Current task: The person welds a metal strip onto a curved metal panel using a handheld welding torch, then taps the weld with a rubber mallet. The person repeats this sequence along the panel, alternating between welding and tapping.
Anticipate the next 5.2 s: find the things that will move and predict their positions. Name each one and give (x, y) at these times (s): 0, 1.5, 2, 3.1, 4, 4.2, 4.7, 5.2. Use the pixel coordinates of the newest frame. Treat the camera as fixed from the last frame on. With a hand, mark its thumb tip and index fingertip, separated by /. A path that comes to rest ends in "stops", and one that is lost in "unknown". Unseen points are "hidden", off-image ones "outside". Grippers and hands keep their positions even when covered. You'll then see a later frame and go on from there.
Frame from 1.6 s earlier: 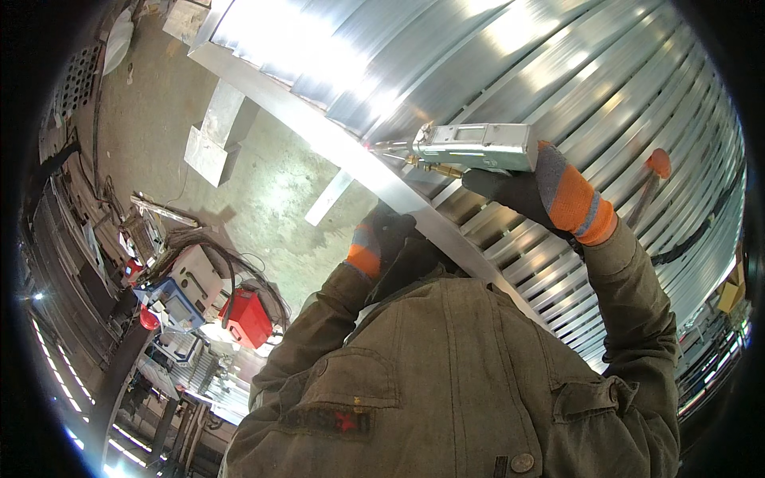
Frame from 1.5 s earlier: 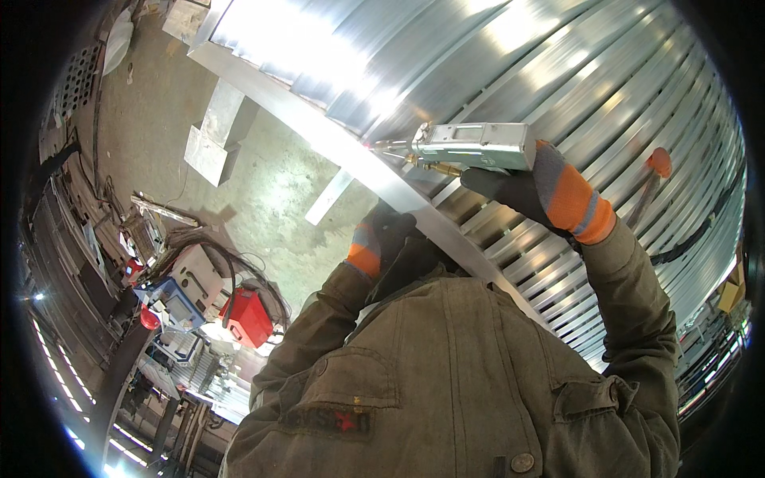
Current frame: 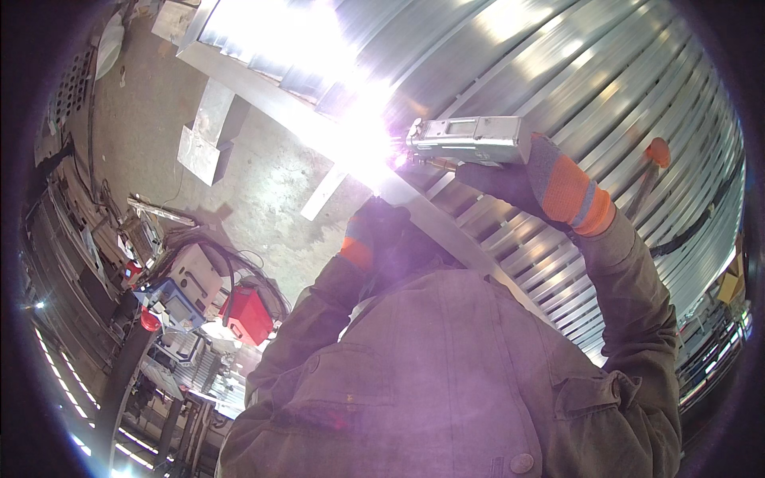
silver handheld welding torch: (469, 141) (474, 145) (466, 139) (537, 220) (504, 183) (500, 185) (496, 188) (491, 189)
left hand: (404, 215)/(397, 203) (402, 215)/(397, 206) (404, 210)/(401, 203) (436, 127)/(411, 116) (431, 124)/(407, 122) (433, 120)/(406, 123) (427, 122)/(411, 119) (434, 119)/(410, 124)
right hand: (461, 176)/(450, 144) (472, 179)/(462, 151) (459, 188)/(437, 144) (534, 256)/(528, 226) (506, 220)/(499, 194) (502, 223)/(498, 197) (503, 223)/(492, 201) (499, 225)/(493, 204)

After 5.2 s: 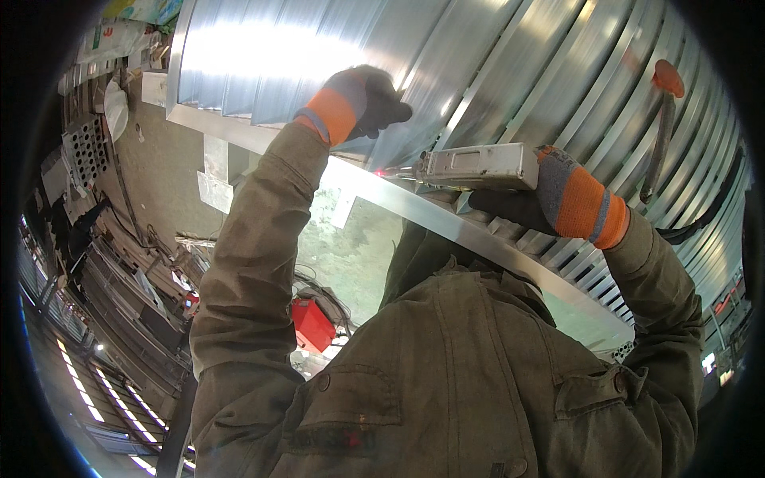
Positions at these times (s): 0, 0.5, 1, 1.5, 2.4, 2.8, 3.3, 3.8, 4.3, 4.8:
left hand: (406, 108)/(386, 120) (401, 111)/(382, 115) (408, 112)/(390, 112) (405, 108)/(383, 113) (409, 110)/(383, 115) (362, 104)/(358, 101) (411, 225)/(413, 222) (431, 213)/(430, 214) (442, 213)/(446, 219) (435, 212)/(442, 219)
right hand: (494, 204)/(487, 182) (489, 199)/(478, 181) (489, 202)/(476, 179) (489, 199)/(477, 175) (475, 208)/(459, 174) (490, 219)/(470, 188) (503, 215)/(492, 182) (487, 207)/(480, 176) stops

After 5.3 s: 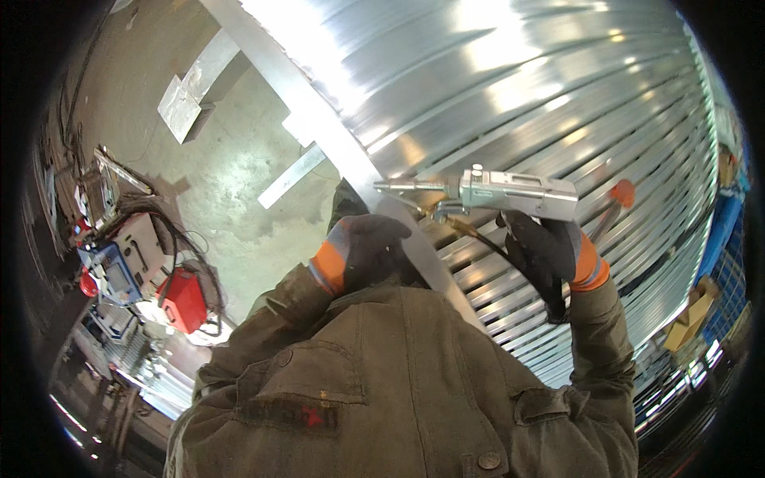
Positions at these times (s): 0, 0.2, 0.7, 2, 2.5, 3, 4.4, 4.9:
silver handheld welding torch: (514, 194) (533, 179) (489, 180) (490, 206) (472, 216) (470, 216) (247, 118) (255, 104)
left hand: (397, 240)/(401, 224) (428, 236)/(437, 204) (375, 188)/(418, 190) (432, 207)/(443, 211) (429, 227)/(440, 220) (426, 224)/(439, 220) (303, 186)/(327, 158) (291, 164)/(313, 136)
right hand: (510, 224)/(498, 207) (544, 196)/(522, 202) (518, 186)/(494, 214) (480, 233)/(477, 217) (466, 247)/(459, 222) (465, 248)/(457, 224) (242, 151)/(264, 141) (264, 128)/(267, 133)

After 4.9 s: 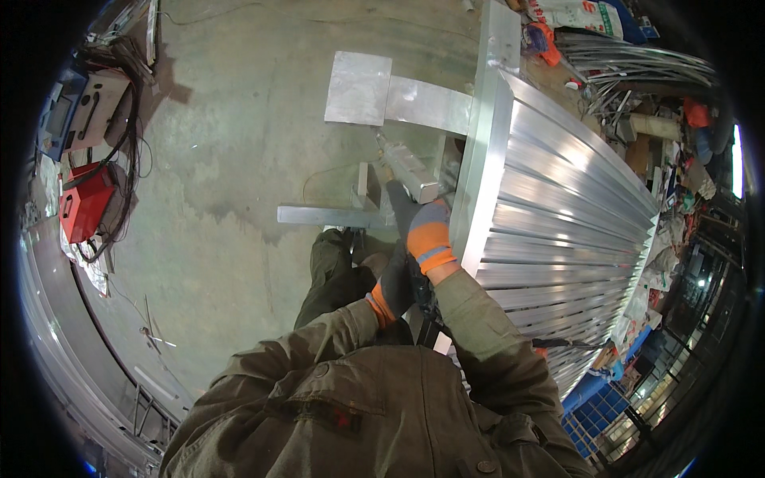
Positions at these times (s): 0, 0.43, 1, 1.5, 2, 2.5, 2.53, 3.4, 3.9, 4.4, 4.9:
silver handheld welding torch: (410, 173) (411, 171) (413, 174) (470, 212) (469, 363) outside outside (476, 449) (451, 367) (469, 376) (442, 323)
black torch cable: (562, 343) (562, 343) (562, 343) (562, 343) (482, 390) (489, 414) (487, 420) (416, 477) outside hidden hidden
left hand: (401, 248)/(431, 245) (401, 246)/(430, 243) (401, 262)/(428, 254) (446, 308)/(480, 317) (432, 391)/(472, 402) outside/(492, 473) outside/(497, 473) outside (405, 432)/(408, 428) (416, 425)/(415, 414) (392, 383)/(398, 375)
right hand: (403, 201)/(395, 202) (413, 219)/(416, 219) (411, 219)/(413, 219) (464, 242)/(451, 231) (544, 351)/(553, 356) (529, 435)/(531, 431) (523, 448)/(524, 444) (308, 443)/(305, 440) (420, 429)/(427, 418) (446, 404)/(432, 389) (411, 355)/(416, 338)

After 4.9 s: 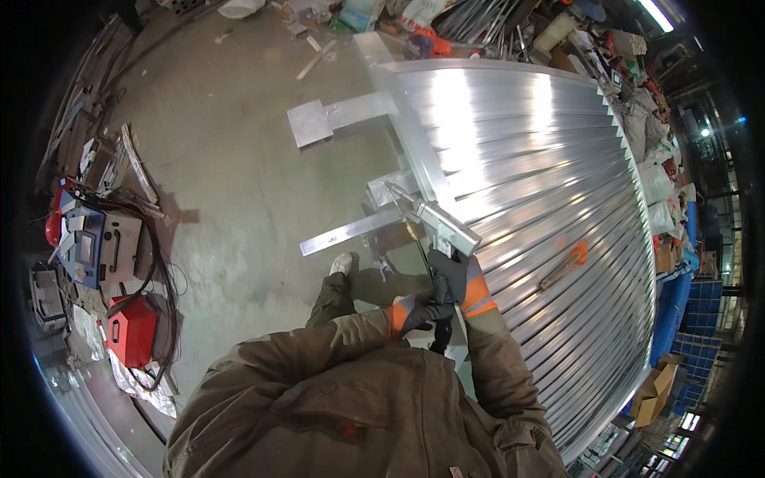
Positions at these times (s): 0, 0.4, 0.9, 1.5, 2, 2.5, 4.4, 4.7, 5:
silver handheld welding torch: (445, 226) (391, 251) (373, 247) (384, 246) (387, 248) (390, 251) (431, 274) (498, 299) (545, 333)
left hand: (445, 315)/(449, 310) (401, 304)/(399, 301) (381, 288)/(385, 285) (390, 282)/(391, 277) (389, 292)/(392, 285) (385, 286)/(385, 287) (408, 322)/(417, 311) (438, 332)/(453, 321) (489, 370)/(492, 359)
right hand: (433, 258)/(432, 249) (391, 278)/(393, 277) (370, 261)/(378, 251) (371, 258)/(383, 251) (372, 261)/(384, 255) (378, 272)/(386, 268) (411, 286)/(414, 286) (484, 318)/(482, 307) (534, 349)/(521, 345)

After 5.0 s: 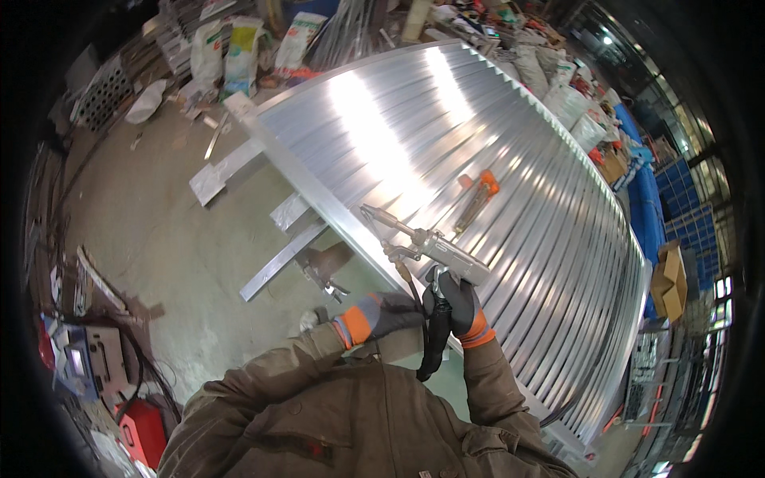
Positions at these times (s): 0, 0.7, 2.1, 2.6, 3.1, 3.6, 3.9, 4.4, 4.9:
silver handheld welding torch: (448, 256) (438, 234) (511, 247) (481, 213) (487, 206) (487, 211) (472, 203) (427, 196) (393, 195)
left hand: (416, 321)/(419, 311) (427, 325)/(439, 330) (534, 309)/(532, 314) (360, 206)/(351, 199) (346, 189)/(322, 180) (345, 191)/(326, 181) (326, 188)/(321, 184) (335, 181)/(335, 181) (348, 190)/(339, 190)
right hand: (442, 275)/(432, 280) (467, 369)/(476, 370) (533, 280)/(519, 274) (490, 233)/(477, 234) (494, 214)/(481, 226) (488, 229)/(484, 228) (470, 223)/(468, 216) (427, 211)/(420, 199) (395, 205)/(388, 201)

